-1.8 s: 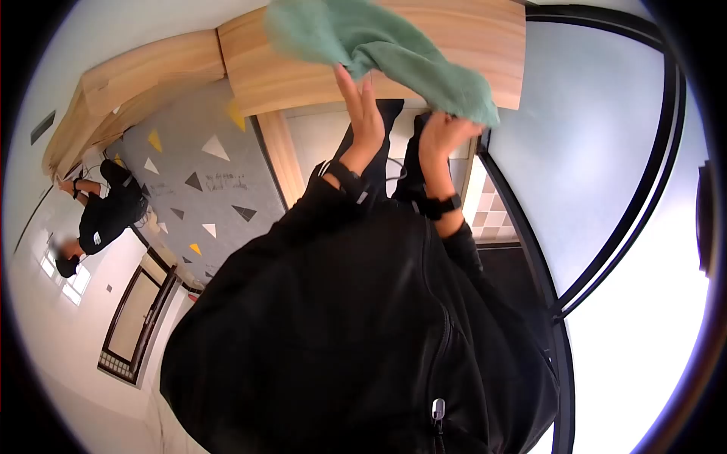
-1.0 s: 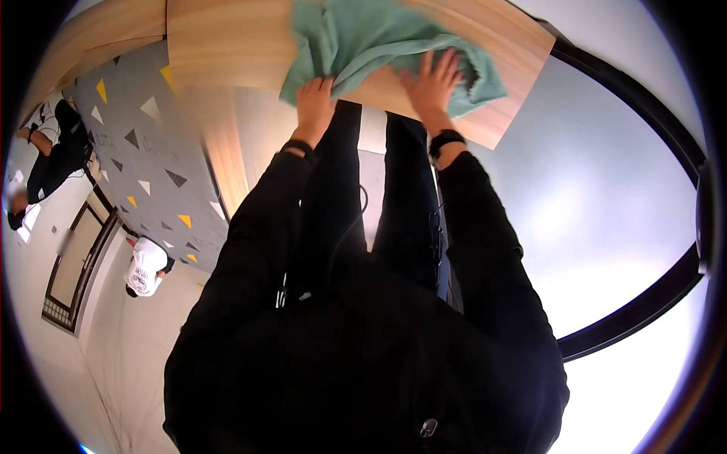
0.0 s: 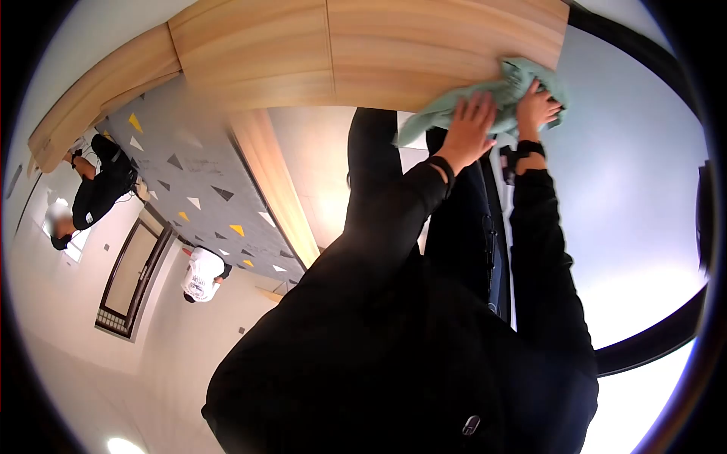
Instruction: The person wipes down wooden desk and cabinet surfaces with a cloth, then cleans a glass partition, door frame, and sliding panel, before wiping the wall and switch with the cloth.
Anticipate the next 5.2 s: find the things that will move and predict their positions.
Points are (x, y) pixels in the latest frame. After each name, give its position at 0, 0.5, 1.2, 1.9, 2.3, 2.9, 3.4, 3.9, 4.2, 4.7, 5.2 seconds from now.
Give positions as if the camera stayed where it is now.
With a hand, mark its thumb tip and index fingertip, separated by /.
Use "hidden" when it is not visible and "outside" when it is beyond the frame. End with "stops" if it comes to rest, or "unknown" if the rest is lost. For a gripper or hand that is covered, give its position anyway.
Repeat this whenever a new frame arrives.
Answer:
green cloth: (500, 96) (328, 56) (518, 68) (264, 51) (508, 20) (404, 2) (230, 76) (410, 84) (260, 51) (228, 67) (435, 99)
left hand: (493, 144)/(495, 106) (263, 83)/(243, 89) (529, 118)/(537, 95) (265, 82)/(245, 78) (481, 43)/(489, 18) (343, 8)/outside (232, 85)/(221, 77) (347, 105)/(352, 86) (221, 79)/(212, 65) (250, 100)/(244, 86) (404, 128)/(406, 100)
right hand: (534, 77)/(554, 86) (334, 94)/(333, 80) (511, 108)/(534, 101) (293, 69)/(272, 60) (528, 43)/(545, 28) (451, 3)/outside (258, 89)/(248, 75) (454, 88)/(465, 80) (294, 16)/(308, 8) (246, 87)/(237, 71) (467, 115)/(484, 117)

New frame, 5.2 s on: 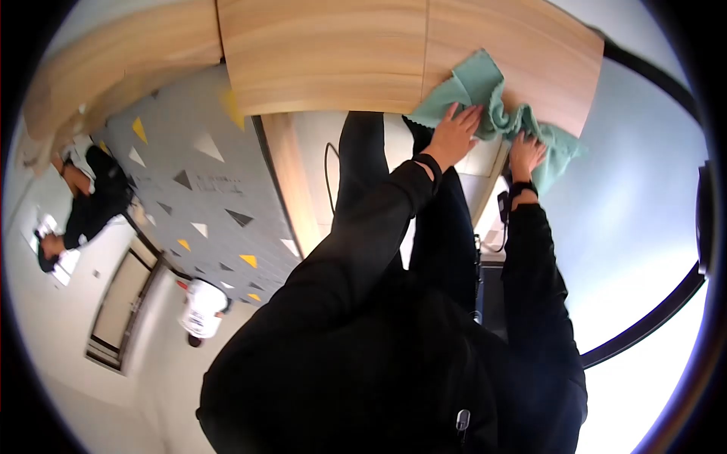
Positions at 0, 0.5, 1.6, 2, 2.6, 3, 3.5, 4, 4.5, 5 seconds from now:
green cloth: (496, 116) (315, 64) (270, 43) (339, 65) (341, 113) (382, 105) (403, 97) (309, 91) (312, 96) (334, 89)
left hand: (476, 142)/(479, 115) (295, 109)/(293, 90) (249, 51)/(230, 42) (323, 77)/(306, 55) (327, 112)/(319, 92) (381, 113)/(378, 91) (368, 115)/(394, 102) (280, 106)/(292, 95) (299, 119)/(317, 113) (309, 105)/(334, 106)
right hand: (519, 132)/(530, 133) (326, 109)/(322, 83) (279, 63)/(276, 49) (383, 73)/(388, 51) (398, 106)/(417, 99) (407, 132)/(399, 118) (409, 113)/(424, 109) (331, 103)/(329, 102) (341, 110)/(344, 99) (347, 100)/(350, 90)

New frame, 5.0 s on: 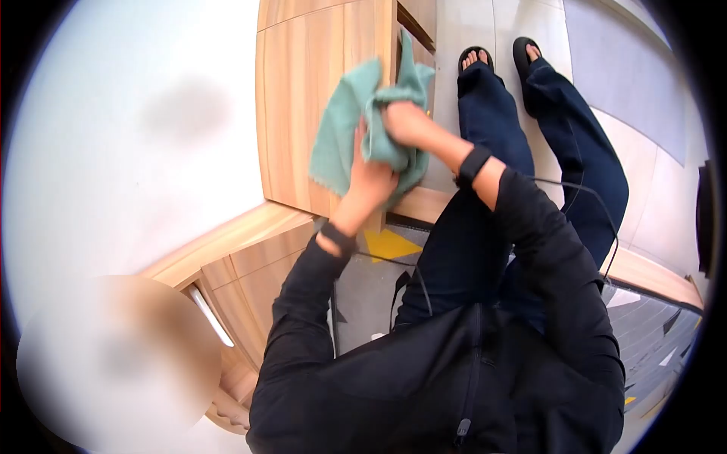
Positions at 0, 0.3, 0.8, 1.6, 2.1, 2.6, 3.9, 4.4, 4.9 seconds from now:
green cloth: (366, 125) (369, 195) (408, 36) (387, 102) (402, 117) (404, 112) (317, 91) (306, 35) (322, 176)
left hand: (392, 164)/(391, 130) (378, 234)/(384, 210) (412, 29)/outside (386, 132)/(390, 127) (390, 129)/(389, 131) (391, 137)/(408, 125) (339, 106)/(304, 80) (320, 38)/(281, 35) (340, 196)/(303, 189)
right hand: (381, 112)/(379, 110) (385, 200)/(385, 198) (430, 51)/(420, 55) (514, 34)/(500, 35) (521, 34)/(509, 36) (511, 32)/(499, 34) (335, 132)/(308, 104) (326, 61)/(301, 25) (351, 224)/(317, 192)

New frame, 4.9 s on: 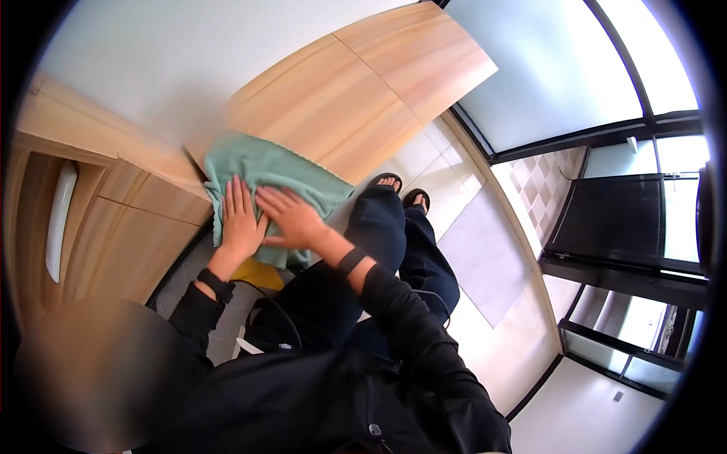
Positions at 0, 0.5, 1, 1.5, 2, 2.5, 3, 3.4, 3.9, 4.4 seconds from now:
green cloth: (270, 187) (397, 68) (390, 76) (279, 188) (317, 148) (356, 88) (306, 132) (310, 205) (296, 115) (346, 132)
left hand: (265, 212)/(243, 182) (404, 77)/(395, 48) (392, 92)/(384, 59) (275, 225)/(265, 189) (314, 168)/(313, 127) (347, 77)/(341, 48) (251, 136)/(229, 104) (302, 234)/(282, 196) (296, 100)/(289, 69) (347, 141)/(346, 108)
right hand: (265, 241)/(260, 196) (394, 80)/(408, 55) (383, 96)/(399, 73) (268, 241)/(273, 202) (304, 183)/(319, 148) (333, 86)/(344, 60) (240, 150)/(240, 120) (307, 249)/(294, 218) (295, 100)/(293, 80) (348, 149)/(349, 121)

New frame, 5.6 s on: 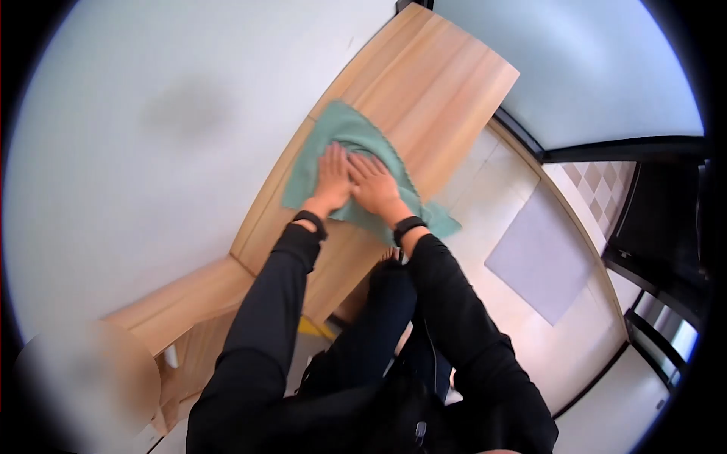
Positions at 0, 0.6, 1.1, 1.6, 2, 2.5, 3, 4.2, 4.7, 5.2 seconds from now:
green cloth: (354, 165) (381, 185) (357, 128) (440, 126) (394, 81) (479, 95) (442, 65) hidden hidden hidden
left hand: (353, 180)/(342, 148) (398, 227)/(389, 187) (349, 122)/(329, 96) (471, 156)/(451, 125) (379, 71)/(359, 49) (518, 116)/(507, 86) (403, 37)/(394, 20) unknown
right hand: (350, 185)/(347, 159) (397, 226)/(390, 198) (349, 122)/(335, 101) (477, 157)/(459, 135) (381, 68)/(369, 50) (514, 126)/(506, 106) (422, 46)/(416, 28) unknown

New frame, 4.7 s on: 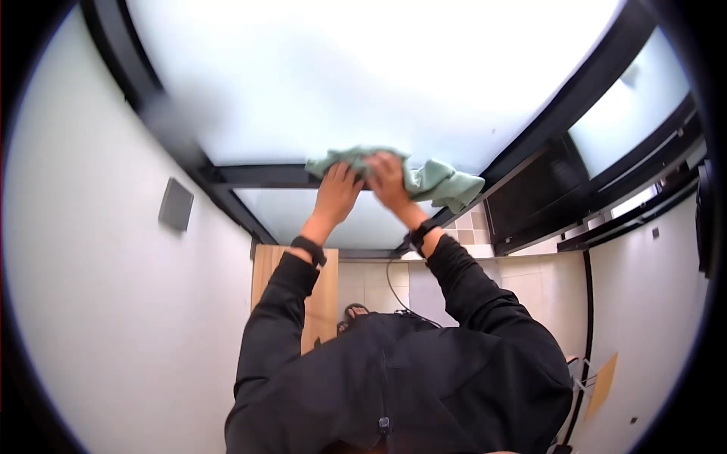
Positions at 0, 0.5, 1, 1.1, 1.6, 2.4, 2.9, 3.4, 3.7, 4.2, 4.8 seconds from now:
green cloth: (398, 173) (428, 190) (576, 126) (575, 122) (470, 179) (466, 195) (549, 114) (487, 182) (542, 129) (491, 192) (549, 148)
left hand: (359, 185)/(355, 167) (430, 201)/(422, 182) (572, 129)/(578, 98) (584, 110)/(588, 83) (476, 195)/(474, 177) (470, 204)/(464, 185) (534, 132)/(515, 101) (471, 185)/(462, 163) (535, 133)/(526, 107) (489, 193)/(482, 180) (523, 148)/(514, 131)
right hand: (368, 174)/(366, 160) (438, 181)/(438, 177) (602, 121)/(611, 115) (605, 99)/(611, 92) (485, 187)/(483, 181) (470, 202)/(476, 188) (565, 124)/(583, 111) (491, 179)/(512, 164) (589, 117)/(605, 99) (479, 202)/(481, 185) (548, 140)/(547, 115)

